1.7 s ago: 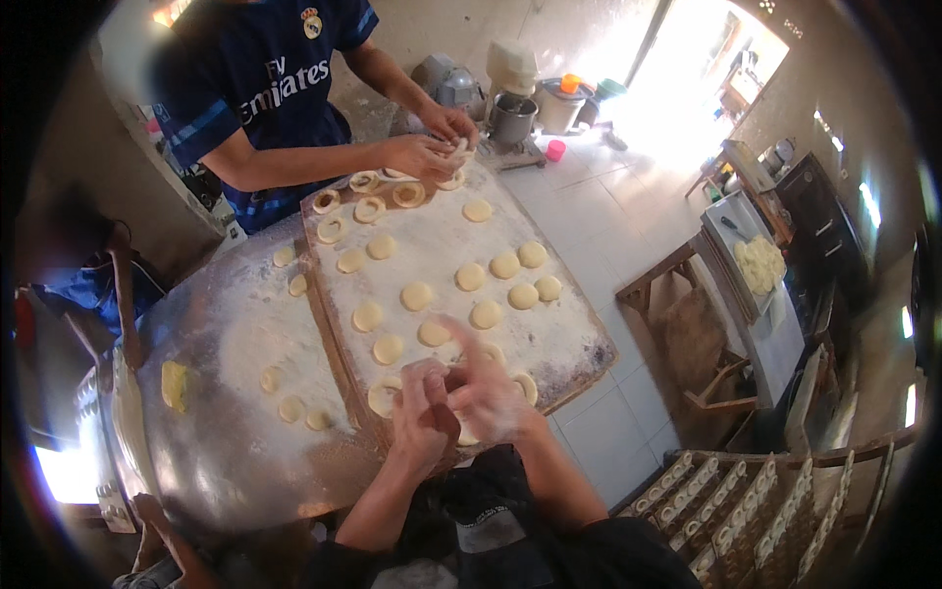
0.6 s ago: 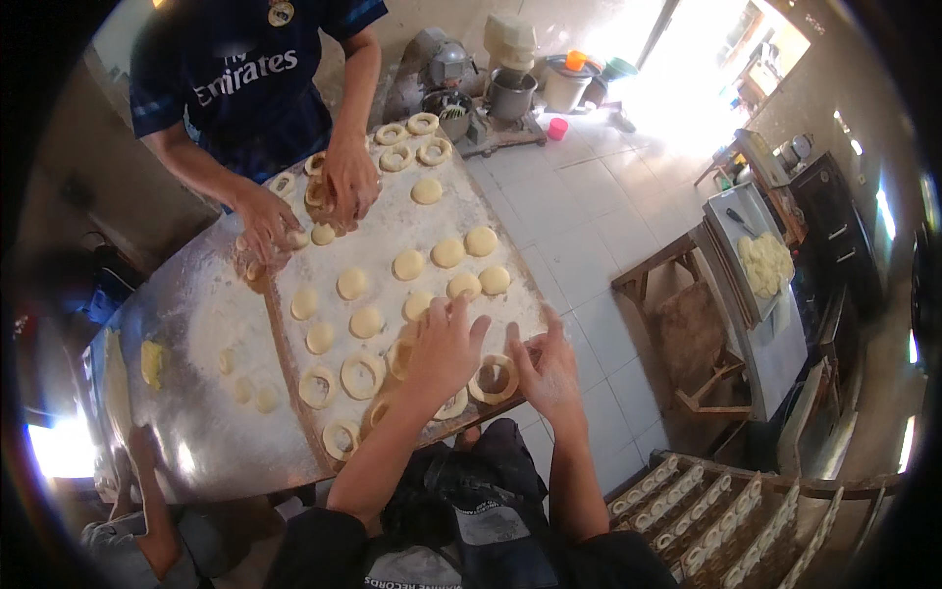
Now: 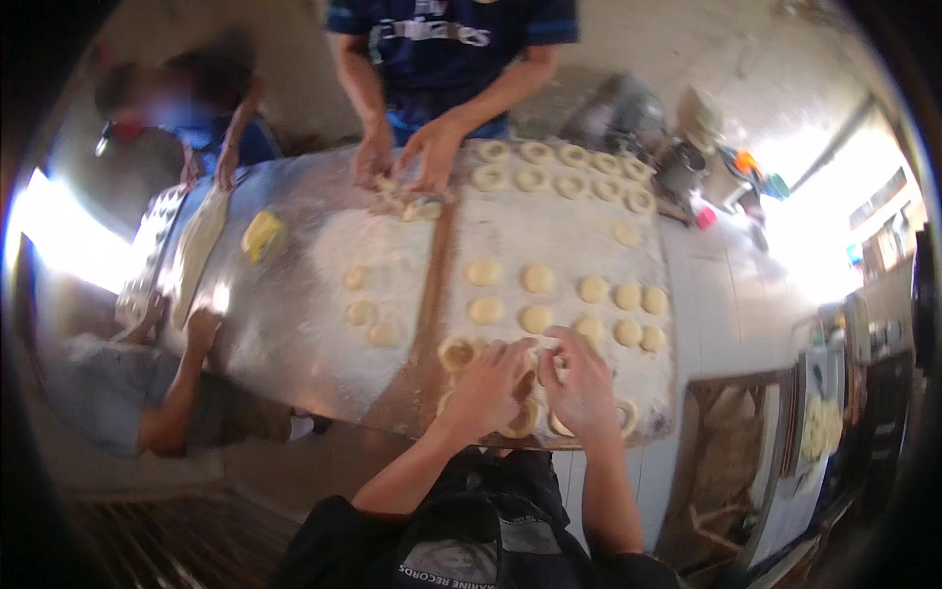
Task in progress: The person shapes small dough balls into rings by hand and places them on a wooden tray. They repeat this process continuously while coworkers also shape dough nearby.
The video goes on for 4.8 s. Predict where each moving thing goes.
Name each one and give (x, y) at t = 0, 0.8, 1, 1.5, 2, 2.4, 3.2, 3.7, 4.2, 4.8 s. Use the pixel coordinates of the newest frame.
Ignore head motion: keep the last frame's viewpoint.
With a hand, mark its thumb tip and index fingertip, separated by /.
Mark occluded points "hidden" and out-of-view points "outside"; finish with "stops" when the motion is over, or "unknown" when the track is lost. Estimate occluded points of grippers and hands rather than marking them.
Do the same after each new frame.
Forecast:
small dough piece: (383, 334) (368, 325) (356, 323) (331, 330) (442, 349) (601, 418) (686, 414) (663, 409) stops
left hand: (524, 381)/(526, 342) (368, 335)/(378, 336) (355, 337)/(361, 331) (331, 328)/(324, 302) (429, 327)/(441, 314) (583, 369)/(591, 365) (694, 389)/(684, 383) (669, 392)/(667, 350) (421, 324)/(414, 310) (358, 315)/(366, 312)
right hand: (545, 360)/(554, 341) (370, 329)/(376, 304) (360, 334)/(364, 300) (339, 336)/(348, 302) (475, 320)/(465, 294) (595, 412)/(610, 370) (717, 412)/(700, 377) (669, 404)/(704, 392) (433, 325)/(438, 320) (358, 312)/(367, 291)

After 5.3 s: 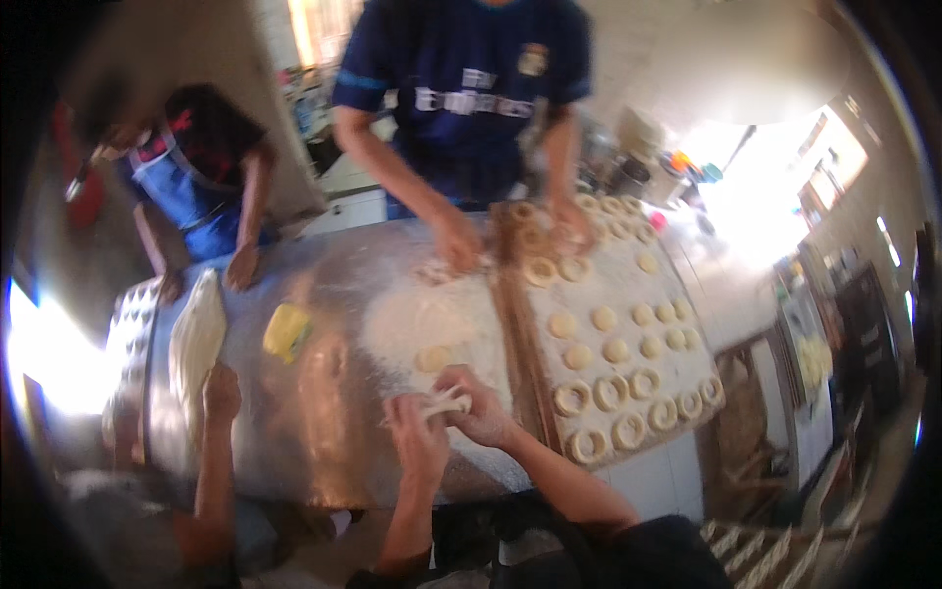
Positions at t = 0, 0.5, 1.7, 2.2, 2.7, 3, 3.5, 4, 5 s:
small dough piece: (445, 405) (479, 397) (699, 369) (669, 361) stops
small dough piece: (651, 346) (651, 346) (651, 346) (628, 348) (603, 350) (587, 351) (440, 380) stops
small dough piece: (676, 339) (676, 339) (676, 339) (676, 339) (650, 330) (632, 324) (469, 346) (471, 377) (652, 375)
left hand: (432, 411)/(426, 397) (473, 405)/(476, 388) (701, 338)/(691, 336) (671, 345)/(660, 318) (650, 351)/(638, 335) (589, 353)/(576, 340) (448, 382)/(436, 370) (469, 383)/(464, 364) (627, 342)/(625, 342)
right hand: (445, 412)/(441, 381) (497, 401)/(492, 378) (737, 342)/(714, 324) (687, 352)/(696, 327) (673, 339)/(676, 327) (628, 324)/(626, 312) (471, 345)/(473, 333) (469, 350)/(463, 320) (662, 360)/(655, 311)

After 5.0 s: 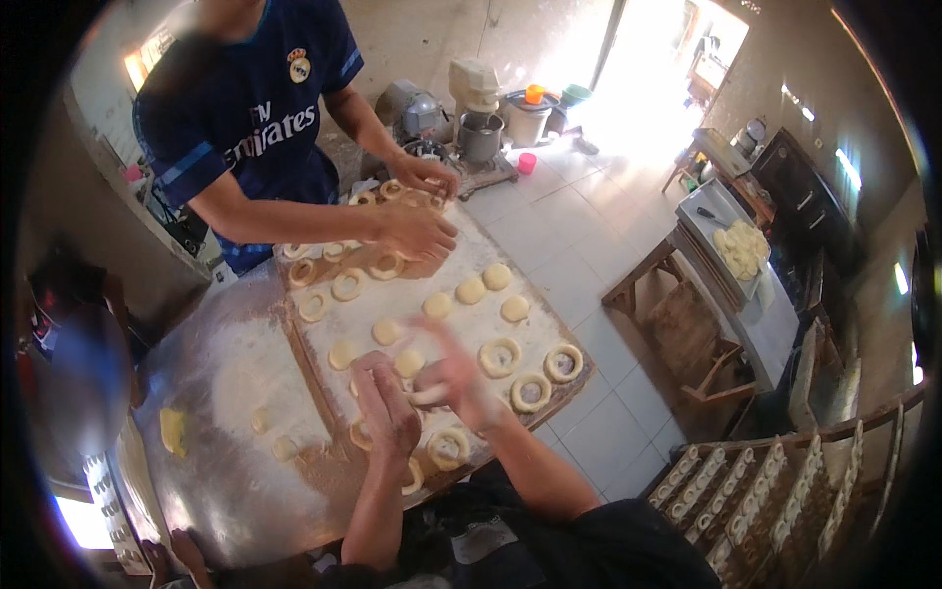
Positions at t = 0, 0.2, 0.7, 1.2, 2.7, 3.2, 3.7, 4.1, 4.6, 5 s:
small dough piece: (427, 395) (527, 346) (566, 306) (523, 304) stops
small dough piece: (515, 309) (515, 309) (515, 309) (515, 309) (246, 375) (228, 406) (283, 375) (392, 311) (430, 279) (419, 311)
small dough piece: (370, 377) (370, 377) (370, 377) (370, 377) (370, 377) (370, 377) (370, 377) (370, 377) (370, 377) (355, 348)
left hand: (380, 367)/(388, 364) (487, 320)/(487, 316) (553, 270)/(536, 259) (520, 294)/(503, 265) (265, 381)/(264, 372) (229, 401)/(219, 383) (258, 368)/(271, 353) (376, 303)/(378, 286) (414, 268)/(408, 260) (402, 322)/(385, 317)
right hand: (410, 385)/(401, 322) (565, 312)/(529, 281) (569, 259)/(569, 252) (536, 302)/(542, 274) (265, 371)/(264, 354) (251, 384)/(239, 373) (294, 334)/(284, 319) (410, 285)/(391, 262) (420, 258)/(421, 252) (434, 295)/(438, 277)

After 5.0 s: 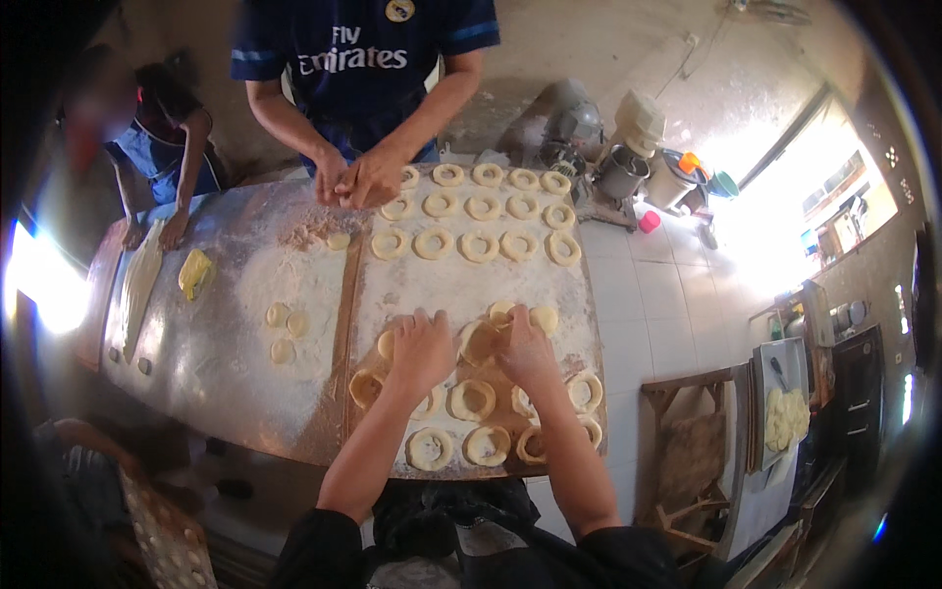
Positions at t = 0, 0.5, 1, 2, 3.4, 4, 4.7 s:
small dough piece: (390, 345) (337, 350) (280, 338) hidden hidden hidden hidden
small dough piece: (502, 314) (501, 296) (320, 282) (227, 344) (593, 365) (586, 345) (586, 345)
small dough piece: (545, 318) (545, 318) (545, 318) (545, 318) hidden hidden (498, 304)
left hand: (454, 338)/(439, 322) (356, 355)/(344, 334) (292, 333)/(290, 323) (230, 342)/(218, 313) (583, 322)/(580, 313) (581, 317)/(574, 279) (341, 345)/(339, 329)
right hand: (502, 330)/(516, 314) (481, 301)/(493, 284) (315, 284)/(327, 272) (234, 318)/(233, 302) (610, 339)/(607, 301) (599, 325)/(621, 310) (492, 312)/(491, 288)

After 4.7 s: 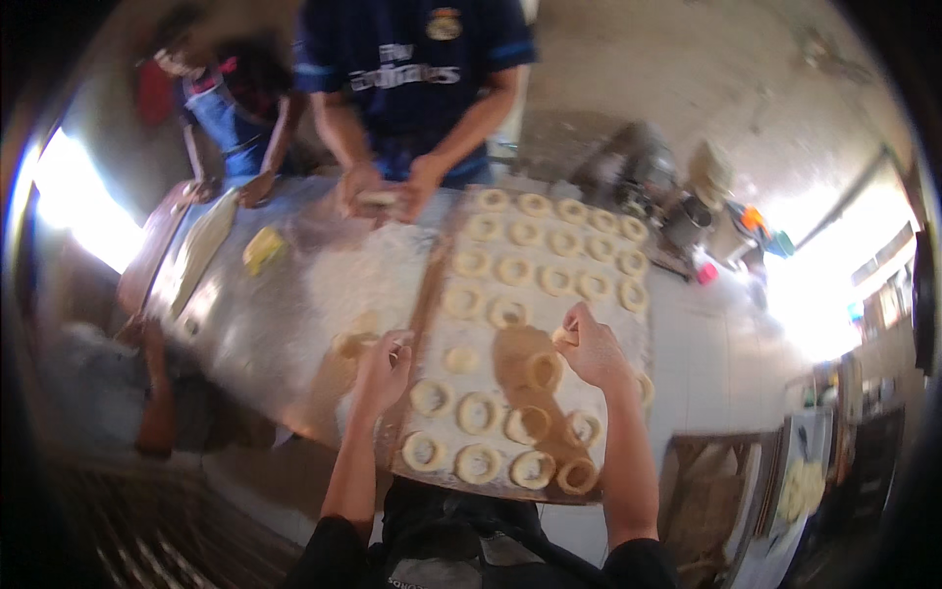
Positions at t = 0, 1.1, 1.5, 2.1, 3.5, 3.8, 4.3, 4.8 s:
small dough piece: (565, 337) (341, 331) (329, 338) (489, 373) (599, 372) stops
small dough piece: (461, 359) (461, 359) (461, 359) (461, 359) (461, 359) (443, 363) (313, 356) (276, 352)
left hand: (409, 349)/(409, 334) (314, 329)/(307, 312) (301, 335)/(309, 315) (463, 334)/(471, 324) (459, 332)/(452, 313) (366, 357)/(368, 348) (313, 368)/(311, 355) (291, 352)/(282, 313)
right hand: (560, 344)/(561, 321) (331, 309)/(342, 276) (328, 316)/(343, 297) (487, 365)/(498, 305) (526, 365)/(530, 349) (444, 356)/(450, 337) (322, 363)/(330, 350) (293, 329)/(297, 310)

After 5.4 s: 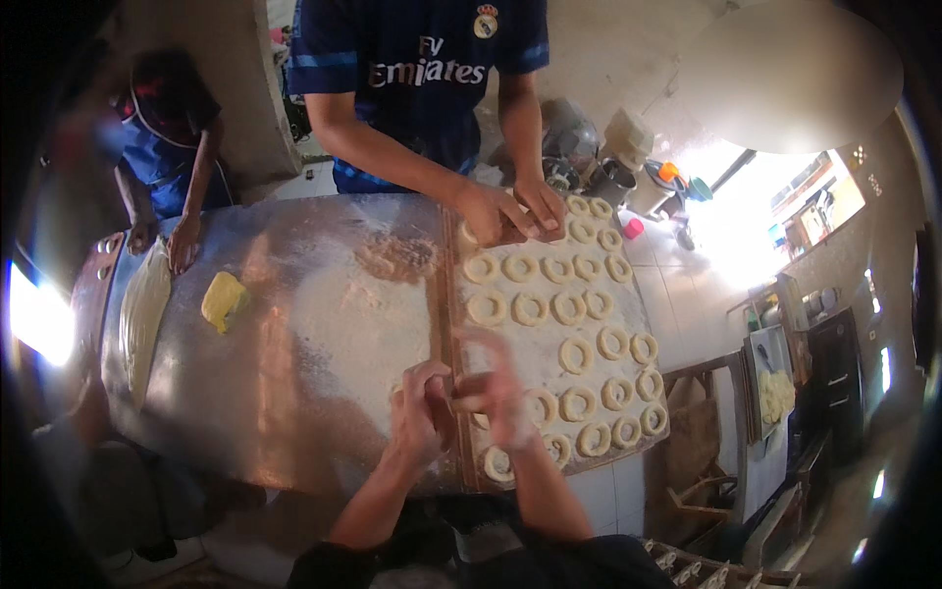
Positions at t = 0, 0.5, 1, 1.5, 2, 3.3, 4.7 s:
wooden tray: (556, 336) (556, 336) (556, 336) (556, 336) (556, 336) (554, 336) (675, 382)
small dough piece: (627, 431) (627, 431) (627, 431) (627, 431) (627, 431) (627, 431) (689, 499)
small dough piece: (653, 420) (653, 420) (653, 420) (653, 420) (653, 420) (653, 420) (713, 497)
small dough piece: (617, 393) (617, 393) (617, 393) (617, 393) (617, 393) (617, 393) (702, 462)
small dough piece: (649, 384) (649, 384) (649, 384) (649, 384) (649, 384) (649, 384) (725, 465)
small dough piece: (575, 355) (575, 355) (575, 355) (575, 355) (575, 355) (575, 355) (692, 413)
small dough piece: (643, 348) (643, 348) (643, 348) (643, 348) (643, 348) (643, 348) (733, 430)
small dough piece: (612, 342) (612, 342) (612, 342) (612, 342) (612, 342) (612, 342) (718, 415)
small dough piece: (465, 402) (551, 357) (540, 345) (525, 350) (535, 358) (535, 358) (662, 399)
left hand: (440, 383)/(435, 367) (541, 333)/(543, 327) (536, 312)/(508, 296) (513, 362)/(504, 317) (367, 467)/(375, 449) (448, 442)/(430, 447) (562, 466)/(564, 451)
right hand: (466, 382)/(457, 333) (582, 333)/(561, 306) (558, 309)/(562, 287) (529, 347)/(550, 302) (654, 431)/(660, 415) (665, 382)/(651, 387) (743, 484)/(711, 481)

